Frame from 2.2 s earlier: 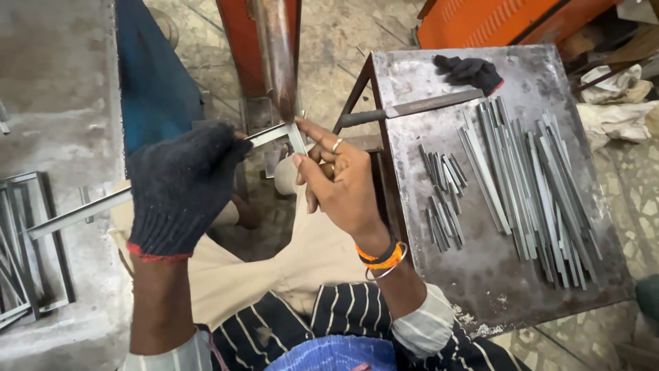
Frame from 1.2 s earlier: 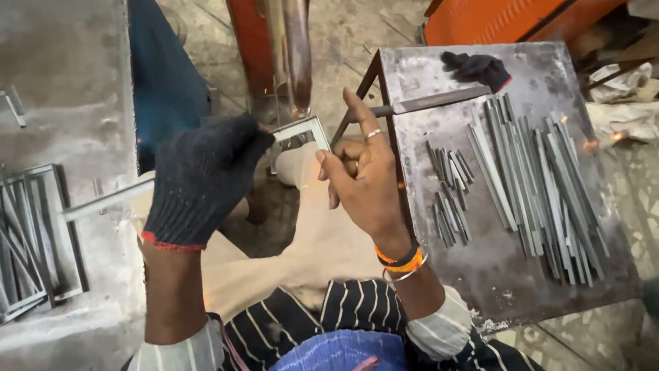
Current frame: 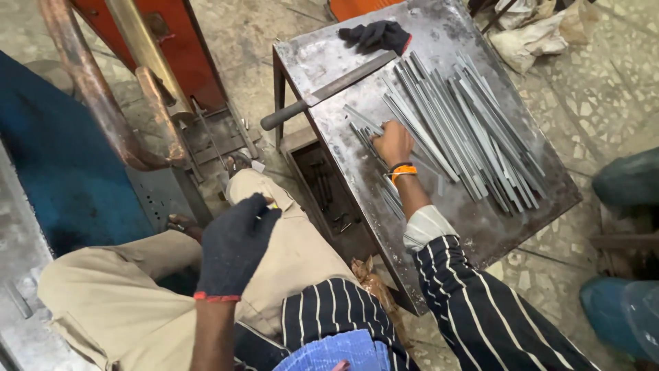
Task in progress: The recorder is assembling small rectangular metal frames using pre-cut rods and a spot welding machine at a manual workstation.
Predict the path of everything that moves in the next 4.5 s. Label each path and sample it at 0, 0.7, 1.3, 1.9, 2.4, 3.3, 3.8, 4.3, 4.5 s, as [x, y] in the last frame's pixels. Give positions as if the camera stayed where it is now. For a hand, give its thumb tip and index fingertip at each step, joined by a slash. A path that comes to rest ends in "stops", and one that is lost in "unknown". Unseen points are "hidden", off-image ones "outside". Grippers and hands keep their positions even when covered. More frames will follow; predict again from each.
long metal rod: [391, 139] [397, 123] [269, 187] [262, 160] [274, 155] [274, 156] [334, 160] [298, 191] [302, 196]
short metal rod: hidden hidden hidden [368, 180] [377, 171] [382, 168] [379, 65] [389, 165] [397, 184]
short metal rod: hidden hidden [232, 201] [155, 188] [161, 188] [154, 199] [239, 222] [207, 172] [218, 162]
left hand: [273, 213]/[265, 199] [286, 219]/[279, 207] [242, 214]/[220, 182] [163, 195]/[143, 172] [166, 192]/[149, 172] [155, 202]/[106, 170] [326, 234]/[326, 237] [272, 188]/[289, 184] [276, 188]/[291, 185]
right hand: [372, 137]/[383, 126] [375, 120]/[391, 115] [252, 198]/[258, 173] [222, 175]/[209, 150] [226, 171]/[220, 153] [231, 172]/[223, 154] [345, 131]/[325, 140] [356, 187]/[354, 183] [401, 148]/[404, 147]

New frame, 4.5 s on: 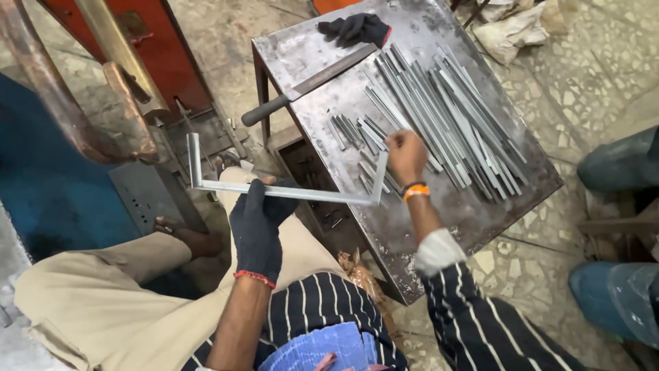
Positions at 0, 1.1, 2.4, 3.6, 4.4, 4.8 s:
long metal rod: [283, 193] [300, 211] [155, 316] [142, 317] [144, 301] [247, 196]
short metal rod: [380, 177] [389, 265] outside outside [269, 368] [296, 286]
short metal rod: [194, 160] [249, 126] [96, 184] [82, 187] [62, 192] [143, 208]
long metal rod: hidden [411, 126] [223, 259] [210, 269] [208, 247] [214, 136]
left hand: [255, 185]/[271, 181] [279, 184]/[292, 179] [129, 275]/[89, 242] [117, 275]/[63, 248] [126, 269]/[65, 250] [274, 255]/[233, 219]
right hand: [388, 140]/[391, 140] [408, 124]/[411, 126] [186, 241]/[176, 187] [171, 244]/[159, 191] [167, 235]/[152, 187] [218, 178]/[164, 131]

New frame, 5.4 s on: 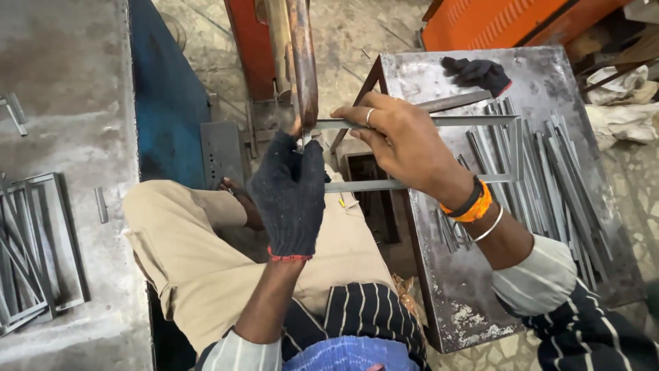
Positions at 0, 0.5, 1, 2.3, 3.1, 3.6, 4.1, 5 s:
long metal rod: [412, 183] [409, 182] [409, 180] [304, 254] [224, 247] [214, 252] [206, 247] [203, 240]
short metal rod: [516, 148] [509, 147] [510, 145] [410, 204] [337, 203] [333, 188] [326, 181] [322, 175]
short metal rod: [308, 149] [306, 149] [305, 146] [189, 246] [84, 228] [54, 255] [45, 253] [54, 243]
long metal rod: [412, 122] [409, 122] [409, 120] [295, 193] [206, 182] [183, 187] [175, 183] [181, 175]
left hand: [314, 146]/[299, 118] [312, 146]/[298, 121] [312, 142]/[298, 117] [341, 186]/[339, 178] [203, 155]/[238, 192] [193, 146]/[228, 198] [184, 139]/[222, 188] [192, 131]/[222, 179]
right hand: [359, 132]/[337, 113] [355, 131]/[332, 113] [352, 130]/[331, 112] [265, 217]/[248, 193] [330, 192]/[331, 166] [331, 181]/[333, 152] [326, 174]/[323, 147] [321, 170]/[319, 145]

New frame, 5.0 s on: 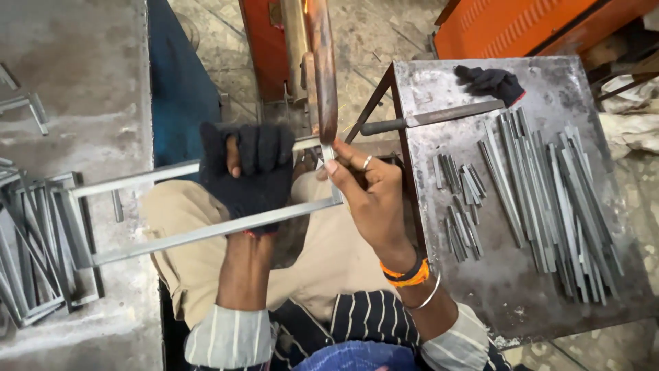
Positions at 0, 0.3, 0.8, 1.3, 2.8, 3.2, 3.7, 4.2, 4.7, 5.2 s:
long metal rod: [216, 230] [208, 242] [136, 187] [110, 237] stops
short metal rod: [333, 171] [326, 178] [202, 178] [87, 178] stops
short metal rod: [75, 229] [65, 246] [79, 285] [88, 308] stops
long metal rod: [196, 167] [187, 179] [120, 216] [66, 246] stops
short metal rod: hidden hidden hidden hidden [487, 164] [418, 169] [407, 187] [348, 166] [306, 150] [312, 139]
long metal rod: hidden hidden hidden hidden hidden hidden [506, 179] [585, 131] [424, 133] [421, 135]
left hand: [207, 124]/[235, 172] [196, 139]/[224, 185] [123, 215]/[114, 227] [156, 204]/[149, 202] [418, 197]/[417, 193] [421, 175]/[424, 179] [408, 188]/[408, 177] [351, 174]/[348, 154] [314, 163]/[302, 137] [316, 150]/[308, 124]
right hand: [331, 166]/[330, 141] [322, 172]/[326, 154] [269, 245]/[270, 241] [290, 233]/[290, 228] [488, 159]/[490, 161] [427, 187]/[430, 185] [492, 162]/[498, 166] [587, 118]/[603, 105] [392, 137]/[391, 109] [373, 142]/[370, 116]

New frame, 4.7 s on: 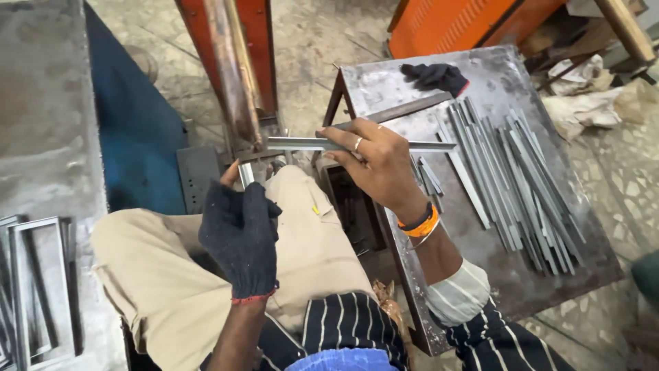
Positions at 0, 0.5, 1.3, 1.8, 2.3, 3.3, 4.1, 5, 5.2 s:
short metal rod: [247, 175] [251, 164] [259, 171] [252, 169] [181, 188] [165, 226] [151, 236] [52, 304] [11, 307]
long metal rod: [360, 145] [355, 148] [363, 151] [357, 151] [277, 167] [262, 198] [249, 198] [168, 216] [141, 213]
short metal rod: hidden hidden hidden hidden hidden [405, 160] [377, 185] [298, 176] [278, 169]
left hand: [256, 188]/[241, 163] [257, 175]/[245, 150] [261, 175]/[251, 154] [259, 176]/[210, 139] [189, 201]/[142, 170] [309, 191]/[316, 193] [292, 187]/[301, 189] [215, 188]/[230, 187] [182, 183]/[202, 184]
right hand: [332, 153]/[325, 126] [312, 160]/[304, 136] [315, 160]/[309, 143] [313, 158]/[308, 143] [338, 172]/[344, 162] [397, 161]/[401, 159] [375, 187]/[380, 187] [297, 185]/[300, 157] [281, 182]/[281, 153]

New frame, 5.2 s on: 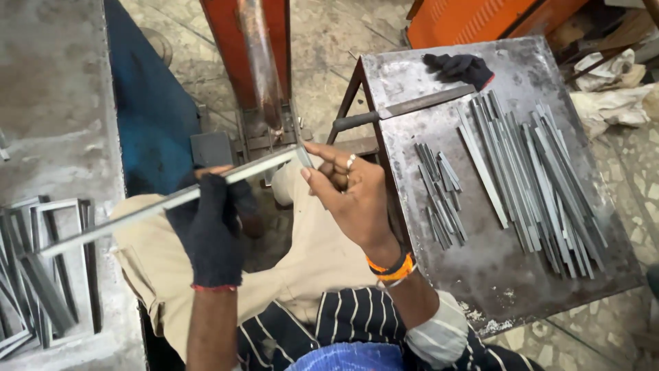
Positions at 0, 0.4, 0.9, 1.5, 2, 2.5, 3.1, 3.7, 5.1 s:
short metal rod: [49, 294] [20, 295] [32, 300] [136, 261] [324, 279] [367, 296] [382, 306] [351, 369] [331, 354]
long metal rod: [170, 203] [137, 201] [143, 203] [216, 189] [337, 190] [351, 203] [350, 207] [282, 269] [260, 252]
short metal rod: [306, 161] [281, 152] [285, 154] [325, 153] [396, 126] [387, 112] [380, 108] [279, 140] [251, 128]
long metal rod: hidden hidden hidden hidden hidden [486, 165] [477, 165] [352, 241] [323, 226]
left hand: [210, 173]/[229, 174] [179, 168]/[205, 166] [184, 166]/[208, 167] [266, 183]/[281, 195] [347, 178]/[344, 179] [359, 164]/[361, 169] [361, 172]/[346, 144] [280, 229]/[258, 195] [255, 214]/[234, 185]
right hand: [309, 175]/[309, 144] [282, 163]/[283, 135] [285, 161]/[286, 134] [323, 163]/[338, 113] [424, 143]/[420, 122] [480, 160]/[484, 161] [473, 157]/[497, 137] [337, 216]/[340, 174] [306, 202]/[307, 159]

